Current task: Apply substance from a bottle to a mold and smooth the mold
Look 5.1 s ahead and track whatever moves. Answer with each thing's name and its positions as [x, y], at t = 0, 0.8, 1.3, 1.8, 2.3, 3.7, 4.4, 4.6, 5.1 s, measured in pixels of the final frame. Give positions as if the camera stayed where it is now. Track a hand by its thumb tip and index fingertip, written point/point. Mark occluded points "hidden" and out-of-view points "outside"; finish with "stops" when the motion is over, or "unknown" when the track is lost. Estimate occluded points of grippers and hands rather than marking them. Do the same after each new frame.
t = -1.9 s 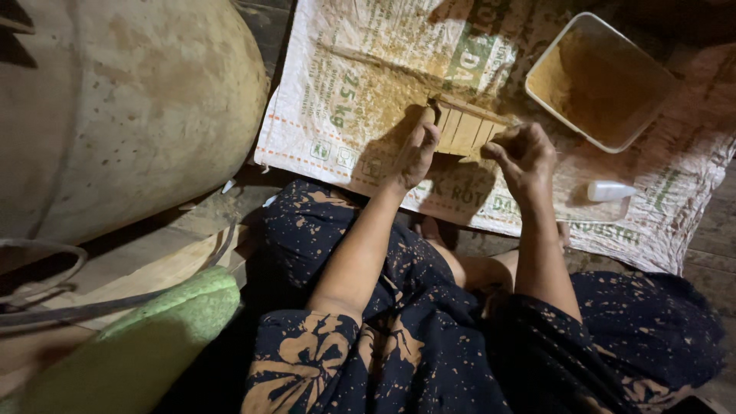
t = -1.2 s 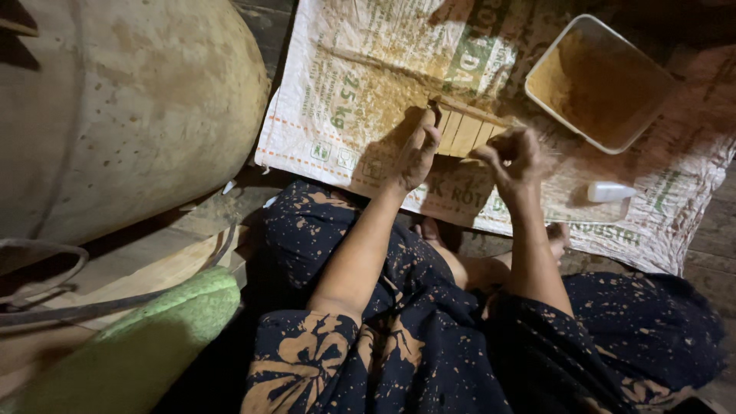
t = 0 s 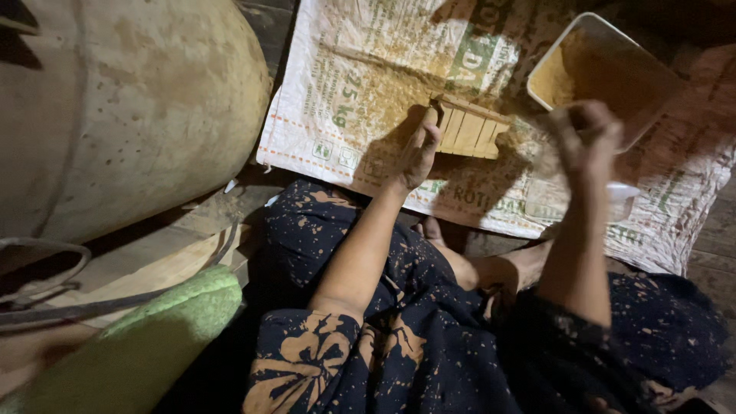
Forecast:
small white glue bottle: [619, 192] [619, 192] [619, 192] [619, 192] [607, 197] [456, 183] [456, 184] [460, 183] [471, 180]
left hand: [435, 126]/[433, 106] [435, 124]/[443, 107] [432, 131]/[441, 112] [433, 131]/[433, 117] [433, 137]/[435, 119] [447, 130]/[453, 114] stops
right hand: [553, 113]/[556, 116] [457, 134]/[462, 138] [508, 137]/[518, 146] [621, 196]/[652, 210] [605, 184]/[604, 193] [465, 182]/[463, 177] [465, 181]/[460, 177] [469, 183]/[464, 178] [481, 183]/[475, 178]

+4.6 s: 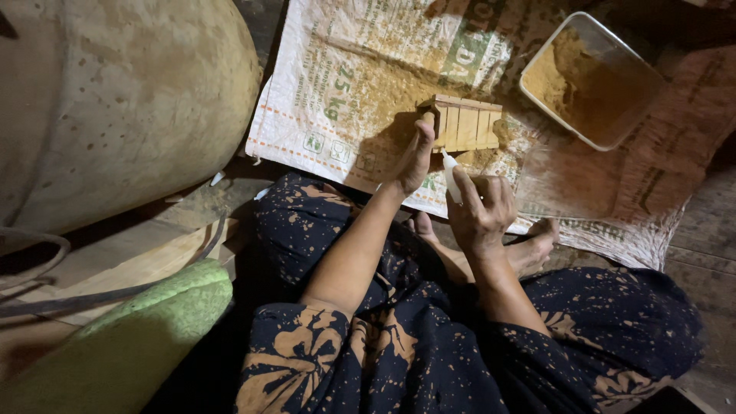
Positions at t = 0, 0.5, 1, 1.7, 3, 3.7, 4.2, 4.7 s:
slatted wooden box mold: [465, 124] [464, 124] [463, 124] [464, 124] [465, 125] [465, 126] [451, 109] [465, 106]
small white glue bottle: [452, 177] [463, 175] [472, 175] [490, 173] [457, 179] [472, 175] [536, 175] [479, 162]
left hand: [429, 122]/[436, 109] [432, 127]/[439, 112] [433, 127]/[437, 111] [432, 128]/[439, 116] [436, 131]/[443, 122] [431, 131]/[443, 120] [463, 170]/[458, 120] [468, 150]/[481, 110]
right hand: [460, 178]/[455, 173] [472, 178]/[466, 173] [478, 180]/[476, 171] [497, 175]/[493, 169] [462, 181]/[456, 174] [476, 184]/[473, 176] [517, 174]/[534, 161] [464, 164]/[482, 155]

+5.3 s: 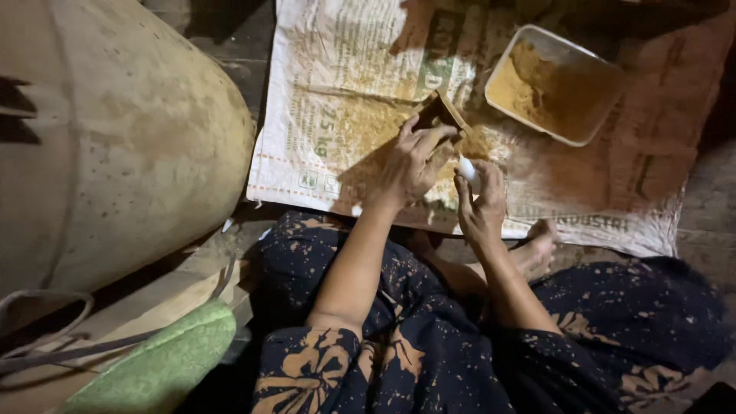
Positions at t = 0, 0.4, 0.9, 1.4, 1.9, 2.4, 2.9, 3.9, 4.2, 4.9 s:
slatted wooden box mold: [437, 124] [436, 122] [437, 123] [435, 127] [389, 120] [423, 134] [421, 113] [452, 148] [454, 153] [456, 154]
small white glue bottle: [466, 169] [466, 168] [524, 166] [570, 175] [562, 180] stops
left hand: [451, 149]/[453, 128] [458, 159]/[454, 149] [340, 110]/[330, 93] [416, 133]/[423, 137] [365, 121]/[353, 122] [392, 121]/[395, 125] [424, 155]/[433, 141] [442, 183]/[437, 109] [436, 184]/[437, 113] [439, 187]/[442, 118]
right hand: [457, 173]/[467, 162] [456, 174]/[469, 161] [511, 169]/[529, 159] [562, 186]/[576, 168] [571, 193]/[598, 167] [533, 155]/[539, 138] [544, 97]/[543, 94] [480, 135]/[484, 123] [479, 143]/[484, 133] [494, 123]/[496, 113]

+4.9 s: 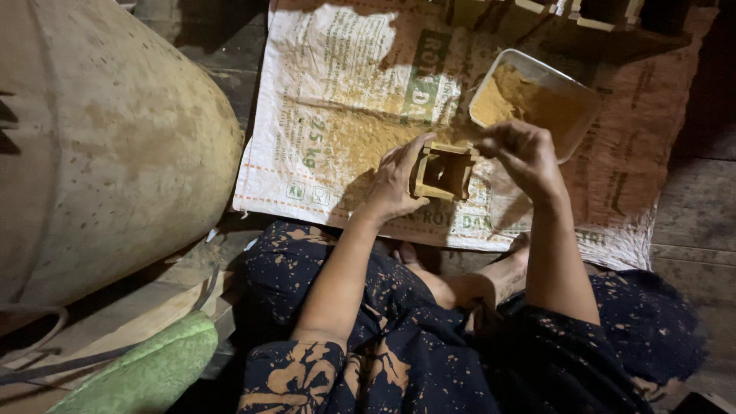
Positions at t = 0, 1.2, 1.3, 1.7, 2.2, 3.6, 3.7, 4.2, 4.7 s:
slatted wooden box mold: [444, 171] [437, 166] [438, 167] [440, 165] [437, 164] [432, 166] [433, 167] [434, 163] [432, 155]
left hand: [427, 203]/[431, 137] [423, 193]/[423, 133] [425, 187]/[424, 133] [426, 190]/[421, 133] [421, 192]/[420, 132] [431, 181]/[426, 135] [434, 181]/[428, 133] [427, 185]/[423, 130] [432, 188]/[407, 122]
right hand: [479, 143]/[482, 134] [470, 152]/[468, 147] [472, 159]/[466, 147] [468, 160]/[465, 155] [477, 153]/[472, 150] [440, 147]/[439, 145] [440, 145]/[441, 140] [435, 135]/[441, 125] [529, 128]/[538, 135]

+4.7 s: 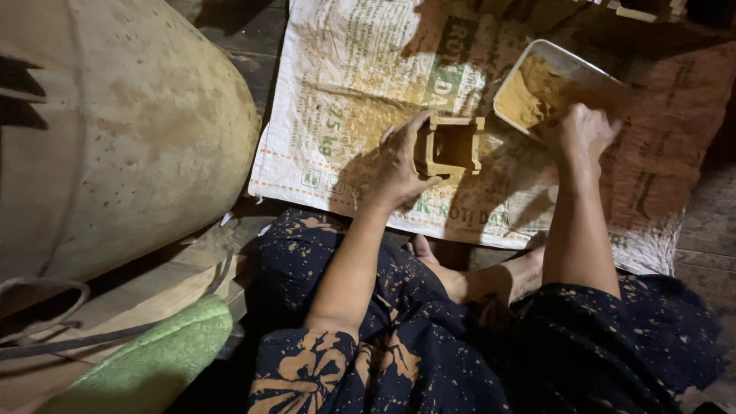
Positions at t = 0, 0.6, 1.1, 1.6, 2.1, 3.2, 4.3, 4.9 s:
slatted wooden box mold: [452, 146] [445, 138] [444, 136] [442, 133] [444, 136] [468, 149] stops
left hand: [450, 180]/[428, 111] [441, 173]/[421, 106] [443, 172]/[419, 104] [440, 171]/[416, 106] [439, 170]/[419, 104] [457, 173]/[447, 118] stops
right hand: [553, 122]/[563, 130] [478, 159]/[481, 157] [476, 153]/[480, 147] [472, 149]/[478, 136] [484, 158]/[482, 148] [462, 175]/[461, 178] [466, 189]/[459, 182] [470, 194]/[447, 189]

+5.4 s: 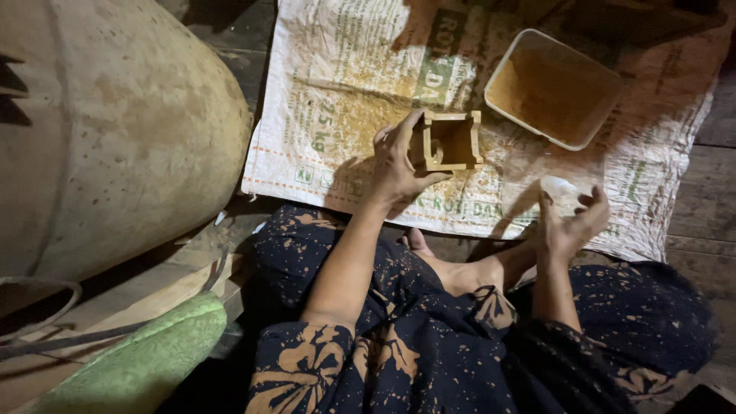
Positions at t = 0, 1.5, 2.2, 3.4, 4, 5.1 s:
slatted wooden box mold: [451, 140] [451, 148] [452, 149] [463, 164] stops
small white glue bottle: [559, 187] [506, 197] [503, 198] [516, 178] stops
left hand: [450, 180]/[418, 112] [450, 183]/[426, 121] [451, 187]/[424, 121] [443, 196]/[446, 133] [437, 187]/[448, 133] [439, 186]/[450, 132]
right hand: [545, 186]/[595, 186] [512, 194]/[511, 186] [510, 196]/[505, 189] [515, 174]/[521, 167] [509, 172]/[516, 167] [517, 177]/[521, 168]

